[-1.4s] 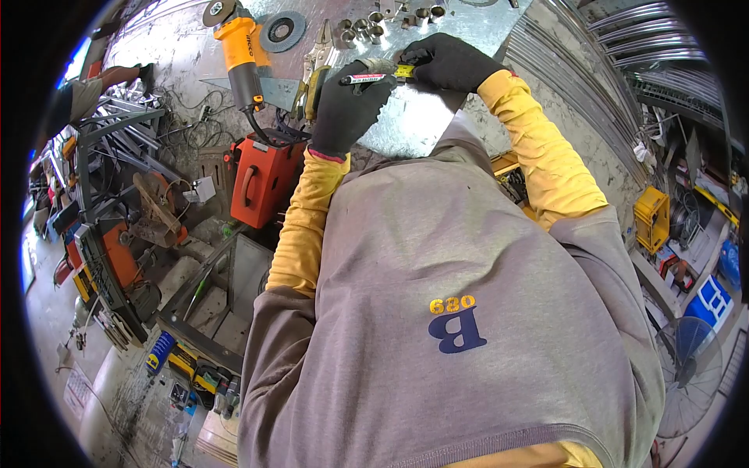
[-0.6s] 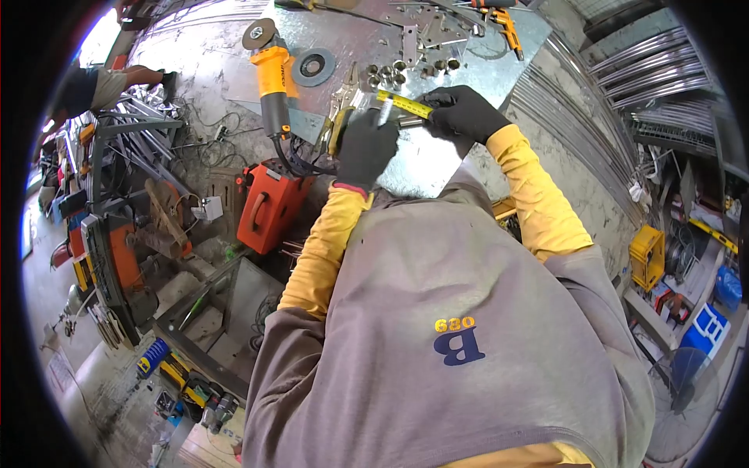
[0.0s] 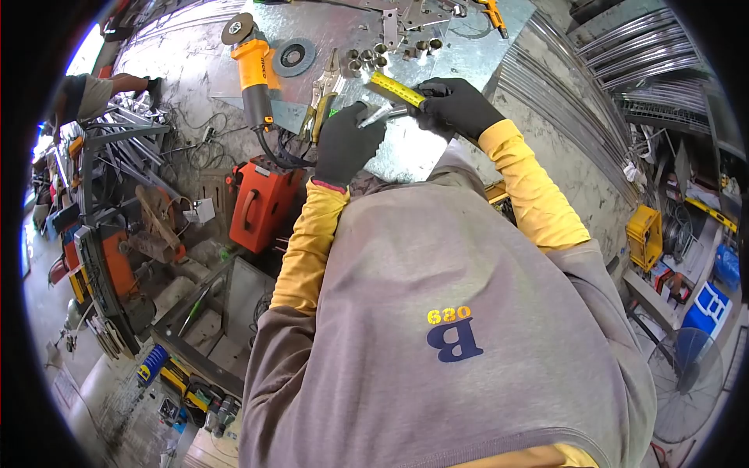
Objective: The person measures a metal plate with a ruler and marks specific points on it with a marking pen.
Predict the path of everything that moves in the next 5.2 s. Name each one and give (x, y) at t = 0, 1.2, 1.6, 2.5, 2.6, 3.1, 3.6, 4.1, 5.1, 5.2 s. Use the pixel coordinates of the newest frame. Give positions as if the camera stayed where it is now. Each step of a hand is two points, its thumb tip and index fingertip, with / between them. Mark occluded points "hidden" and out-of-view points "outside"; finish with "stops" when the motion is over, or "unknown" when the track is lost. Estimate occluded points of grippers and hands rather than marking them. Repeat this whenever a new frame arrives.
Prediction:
white marker pen: (374, 116) (387, 104) (380, 103) (379, 103) (379, 102) (349, 103) (360, 95) (362, 95) stops
left hand: (384, 124)/(378, 123) (388, 111)/(377, 99) (386, 111)/(367, 102) (389, 109)/(369, 108) (389, 108)/(368, 109) (348, 92)/(360, 98) (371, 97)/(377, 109) (379, 97)/(377, 115) (385, 102)/(379, 108) (385, 102)/(380, 106)
right hand: (425, 107)/(411, 97) (414, 102)/(406, 91) (413, 103)/(403, 92) (417, 100)/(404, 88) (416, 100)/(403, 89) (415, 99)/(405, 86) (412, 99)/(398, 88) (412, 98)/(403, 87) stops

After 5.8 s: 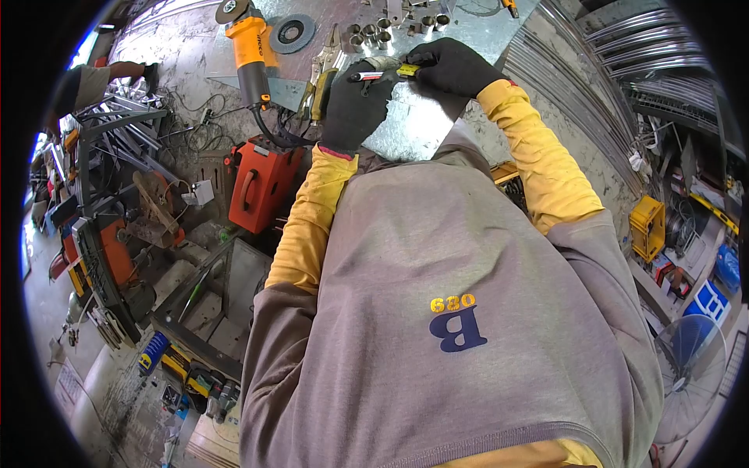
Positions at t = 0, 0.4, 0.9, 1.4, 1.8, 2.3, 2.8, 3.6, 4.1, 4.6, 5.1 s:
white marker pen: (371, 76) (369, 75) (369, 75) (360, 70) (350, 80) (355, 74) (359, 82) (416, 55) (408, 62) (399, 70) (398, 93)
yellow ruler strip: (408, 70) (408, 70) (408, 69) (404, 68) (408, 54) (421, 42) (455, 17) (482, 66) (482, 65) (435, 40) (387, 58)
left hand: (391, 81)/(388, 77) (394, 78)/(385, 83) (390, 81)/(390, 80) (380, 78)/(379, 89) (354, 73)/(371, 78) (364, 66)/(391, 66) (345, 72)/(376, 68) (428, 48)/(437, 54) (394, 50)/(385, 46) (389, 83)/(385, 81) (393, 97)/(390, 91)

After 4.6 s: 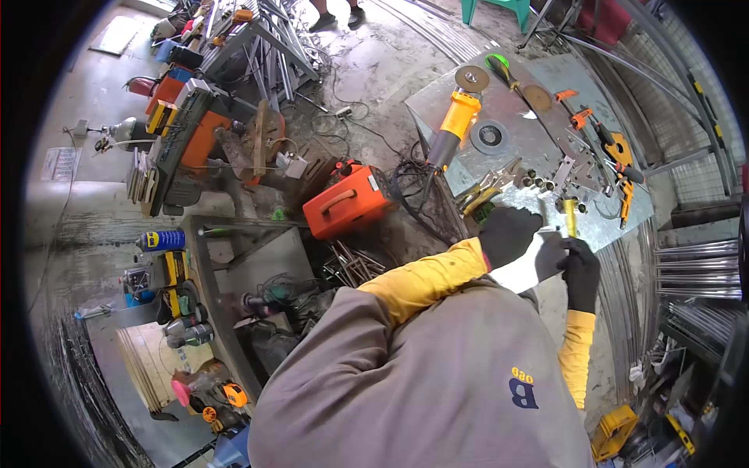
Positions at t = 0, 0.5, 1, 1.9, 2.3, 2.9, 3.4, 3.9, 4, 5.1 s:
white marker pen: (543, 229) (532, 243) (494, 209) (511, 205) (511, 203) (514, 206) (512, 203) (508, 213) (509, 214) (510, 199)
yellow ruler strip: (571, 222) (536, 211) (540, 209) (544, 209) (543, 207) (544, 207) (543, 206) (544, 207) (544, 206) (543, 213)
left hand: (531, 233)/(530, 230) (528, 244)/(528, 238) (502, 210)/(513, 210) (519, 213)/(518, 218) (523, 218)/(518, 218) (526, 220)/(519, 226) (523, 219)/(520, 225) (521, 228)/(515, 232) (522, 229)/(514, 233) (523, 215)/(523, 219)
right hand: (569, 259)/(563, 243) (530, 242)/(530, 225) (523, 238)/(532, 226) stops

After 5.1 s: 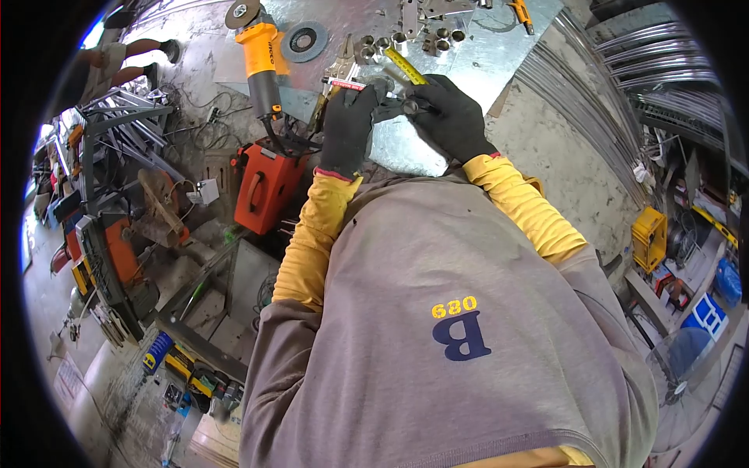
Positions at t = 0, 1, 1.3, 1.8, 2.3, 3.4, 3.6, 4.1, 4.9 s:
white marker pen: (353, 85) (366, 83) (367, 85) (353, 85) (354, 94) (363, 97) (364, 97) (363, 97) (347, 97)
yellow ruler strip: (410, 70) (405, 73) (405, 73) (406, 72) (424, 90) stops
left hand: (379, 90)/(386, 93) (388, 88)/(390, 100) (389, 89)/(387, 103) (372, 83)/(385, 88) (370, 94)/(374, 102) (390, 99)/(388, 100) (389, 99)/(388, 103) (389, 97)/(384, 105) (366, 100)/(368, 103)
right hand: (410, 111)/(414, 90) (411, 112)/(415, 95) (410, 113)/(416, 94) (409, 111)/(415, 92) (413, 96)/(408, 81) stops

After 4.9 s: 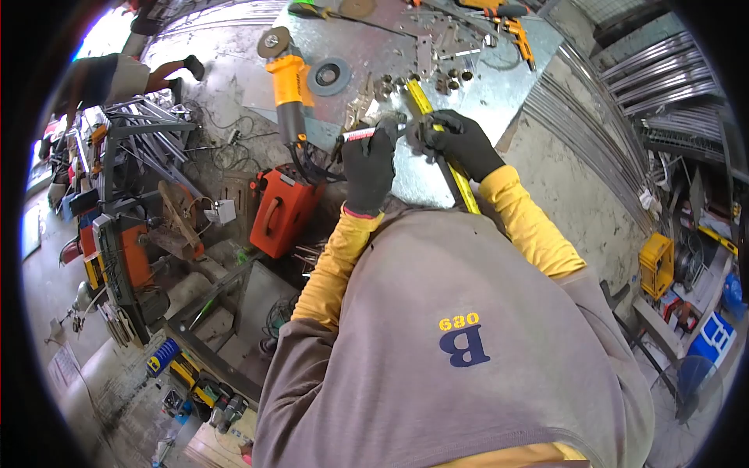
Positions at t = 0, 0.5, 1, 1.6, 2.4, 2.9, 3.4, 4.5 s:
white marker pen: (367, 132) (412, 130) (404, 126) (396, 116) (399, 112) (413, 111) (406, 120) (397, 120)
yellow ruler strip: (438, 129) (442, 141) (450, 160) (450, 151) (449, 144) (435, 109) (425, 125) (434, 137)
short steel tube: (419, 136) hidden hidden hidden hidden hidden hidden (432, 144)
left hand: (384, 135)/(386, 138) (416, 142)/(409, 144) (413, 133)/(419, 135) (405, 124)/(417, 132) (406, 126)/(412, 129) (421, 125)/(423, 132) (416, 138)/(422, 141) (405, 132)/(396, 133)
right hand: (428, 136)/(421, 122) (432, 155)/(427, 139) (429, 142)/(425, 143) (434, 132)/(425, 131) (442, 136)/(434, 113) (449, 124)/(442, 116) (444, 136)/(437, 131) (446, 142)/(446, 131)

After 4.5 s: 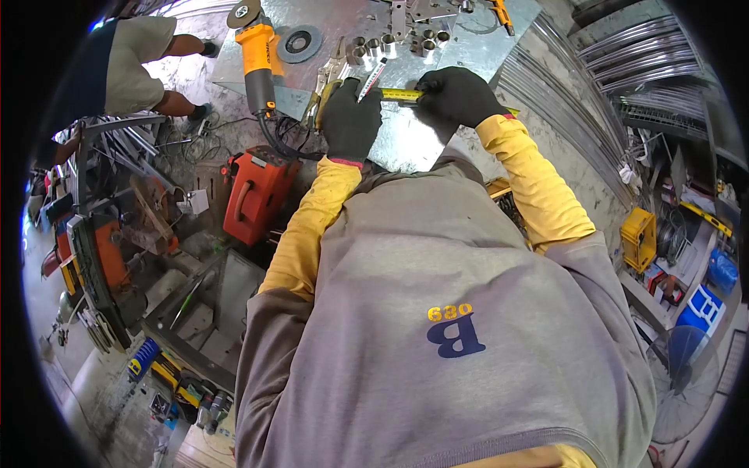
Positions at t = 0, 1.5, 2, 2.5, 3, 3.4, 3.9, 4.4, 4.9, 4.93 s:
white marker pen: (371, 80) (366, 83) (364, 82) (364, 82) (360, 85) (316, 77) (349, 97) (359, 99) (374, 111) (375, 111)
left hand: (379, 92)/(370, 94) (374, 93)/(364, 98) (373, 93)/(367, 101) (375, 92)/(369, 99) (370, 91)/(365, 100) (332, 81)/(347, 84) (372, 95)/(378, 90) (384, 93)/(384, 85) (399, 111)/(397, 110) (399, 111)/(397, 110)

